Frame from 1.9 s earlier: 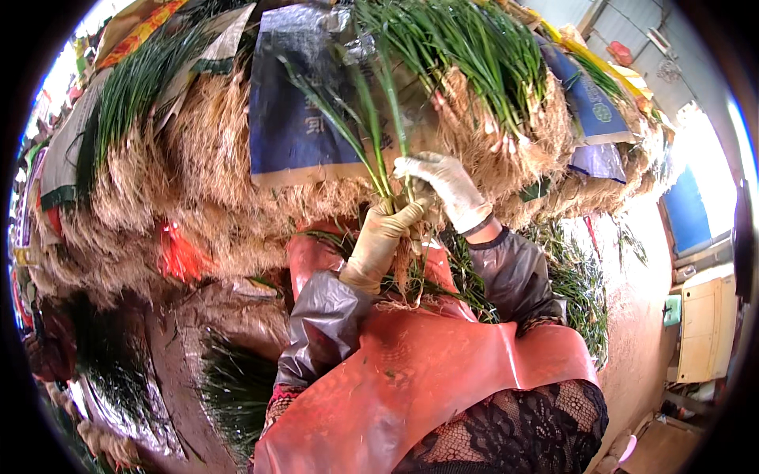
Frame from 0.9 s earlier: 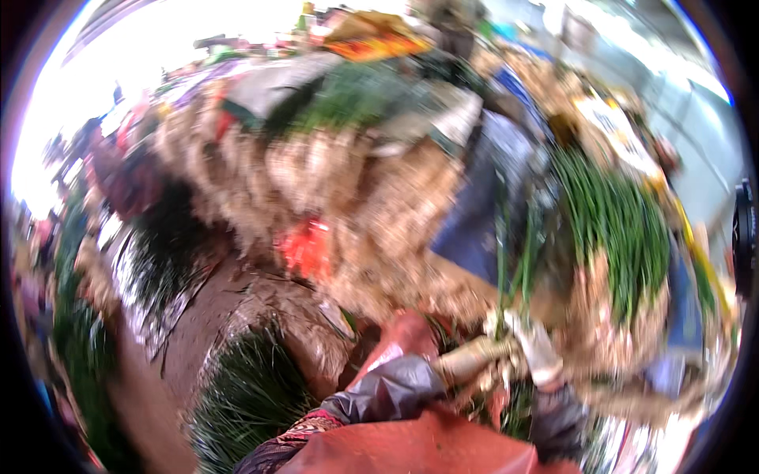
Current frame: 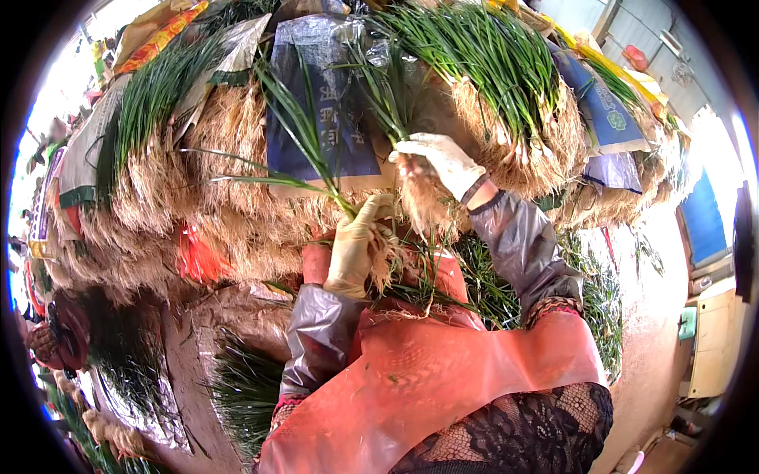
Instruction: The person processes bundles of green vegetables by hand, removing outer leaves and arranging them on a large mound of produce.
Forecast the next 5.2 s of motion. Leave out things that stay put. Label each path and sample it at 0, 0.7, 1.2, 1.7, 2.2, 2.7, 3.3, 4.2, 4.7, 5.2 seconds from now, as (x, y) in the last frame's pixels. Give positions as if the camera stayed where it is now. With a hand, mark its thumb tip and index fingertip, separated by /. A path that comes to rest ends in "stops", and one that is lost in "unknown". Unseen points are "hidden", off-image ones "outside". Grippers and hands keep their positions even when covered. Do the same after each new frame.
bunch of green garlic stalks: (333, 190) (341, 200) (342, 207) (348, 215) (330, 223) (332, 235) (335, 229) (338, 193) (332, 208) (329, 216)
left hand: (374, 198)/(385, 196) (379, 213)/(399, 215) (381, 236)/(400, 234) (393, 227)/(406, 217) (348, 237)/(365, 237) (366, 249)/(383, 249) (389, 259)/(403, 272) (390, 214)/(404, 213) (366, 215)/(380, 217) (369, 225)/(374, 227)
right hand: (404, 145)/(401, 156) (392, 146)/(415, 126) (372, 186)/(368, 198) (411, 138)/(420, 148) (367, 224)/(360, 233) (401, 218)/(396, 216) (423, 191)/(432, 186) (430, 192)/(420, 186) (386, 182)/(391, 140) (419, 136)/(417, 136)

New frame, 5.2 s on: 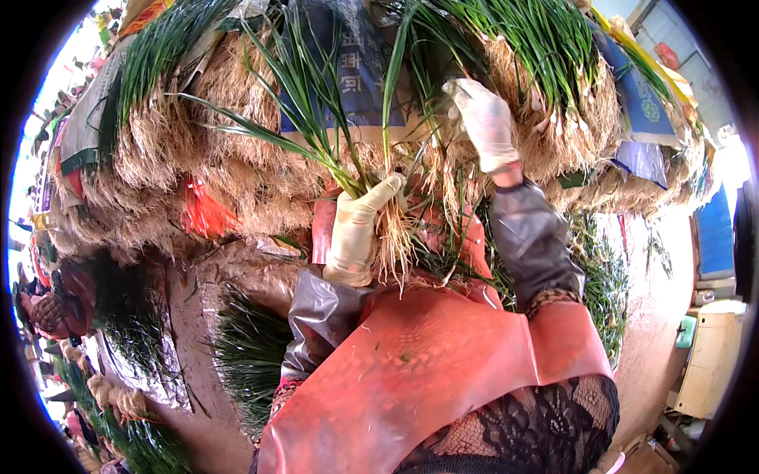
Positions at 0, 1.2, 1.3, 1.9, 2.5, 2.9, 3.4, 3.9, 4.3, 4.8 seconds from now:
bunch of green garlic stalks: (347, 166) (340, 156) (347, 151) (369, 171) (351, 196) (359, 198) (259, 43) (337, 165) (355, 155) (316, 109)
left hand: (392, 179)/(396, 181) (402, 188)/(415, 177) (406, 186)/(416, 176) (425, 211)/(430, 196) (382, 210)/(402, 220) (382, 208)/(402, 217) (220, 57)/(255, 17) (371, 180)/(373, 177) (396, 175)/(404, 174) (381, 135)/(397, 124)
right hand: (451, 91)/(448, 91) (443, 153)/(449, 166) (443, 150)/(450, 165) (421, 146)/(411, 143) (473, 155)/(479, 150) (388, 197)/(380, 194) (423, 236)/(431, 233) (390, 172)/(396, 169) (397, 129)/(394, 132) (404, 180)/(403, 183)

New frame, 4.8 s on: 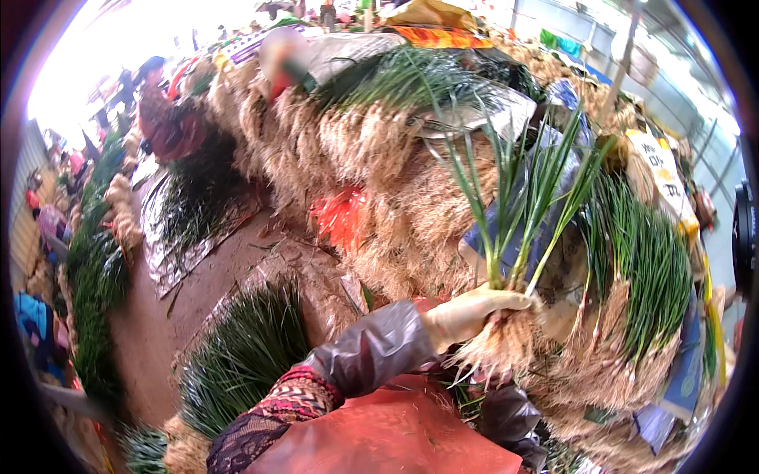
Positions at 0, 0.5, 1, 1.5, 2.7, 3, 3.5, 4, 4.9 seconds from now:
bunch of green garlic stalks: (508, 255) (517, 279) (509, 286) (512, 298) (522, 281) (522, 287) (509, 300) (516, 301) (513, 293)
green garlic stalk: hidden hidden hidden (561, 304) (575, 286) (579, 285) (535, 303) hidden hidden
left hand: (529, 304)/(538, 303) (529, 320)/(534, 329) (525, 320)/(534, 323) (529, 329)/(529, 327) (540, 323)/(542, 317) (536, 327)/(540, 329) (504, 328)/(512, 337) (518, 343)/(522, 352) (520, 329)/(525, 334)
right hand: (498, 335)/(494, 337) (539, 399)/(540, 393) (569, 315)/(567, 321) (555, 347)/(556, 345) (561, 303)/(555, 312) (567, 300)/(559, 308) (525, 325)/(520, 310) (537, 340)/(535, 332) (582, 313)/(588, 319)

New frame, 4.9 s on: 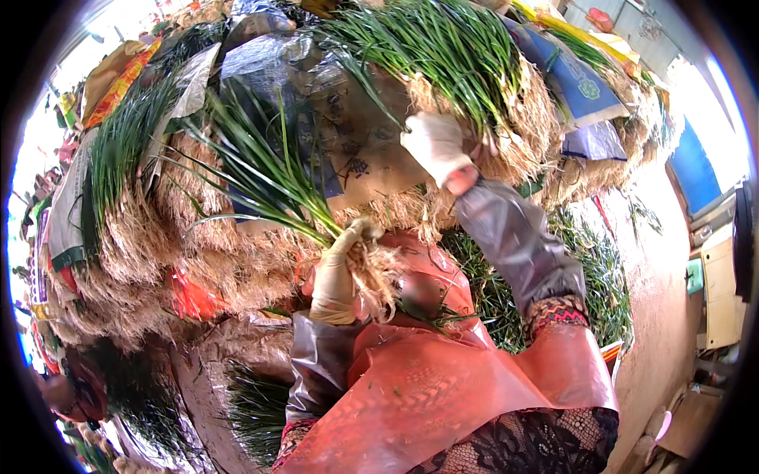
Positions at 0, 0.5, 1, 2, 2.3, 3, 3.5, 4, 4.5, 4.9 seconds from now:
bunch of green garlic stalks: (313, 213) (331, 223) (294, 181) (245, 232) (251, 213) (262, 247) (324, 235) (333, 228) (307, 250) (290, 254)
green garlic stalk: (391, 116) (341, 185) hidden hidden hidden hidden hidden hidden hidden hidden
green garlic stalk: hidden hidden hidden hidden hidden (418, 120) (386, 156) (353, 205) (342, 216) hidden
left hand: (354, 228)/(366, 223) (371, 229)/(377, 231) (341, 201)/(356, 189) (282, 239)/(293, 234) (293, 223)/(307, 210) (297, 252)/(311, 229) (371, 245)/(383, 228) (380, 255)/(375, 242) (353, 285)/(373, 263) (333, 262)/(347, 266)
right hand: (400, 143)/(412, 139) (353, 203)/(362, 205) (405, 228)/(409, 221) (472, 69)/(501, 42) (442, 102)/(461, 58) (429, 115)/(442, 89) (402, 187)/(393, 187) (370, 226)/(380, 223) (418, 211)/(406, 219) (437, 144)/(448, 138)

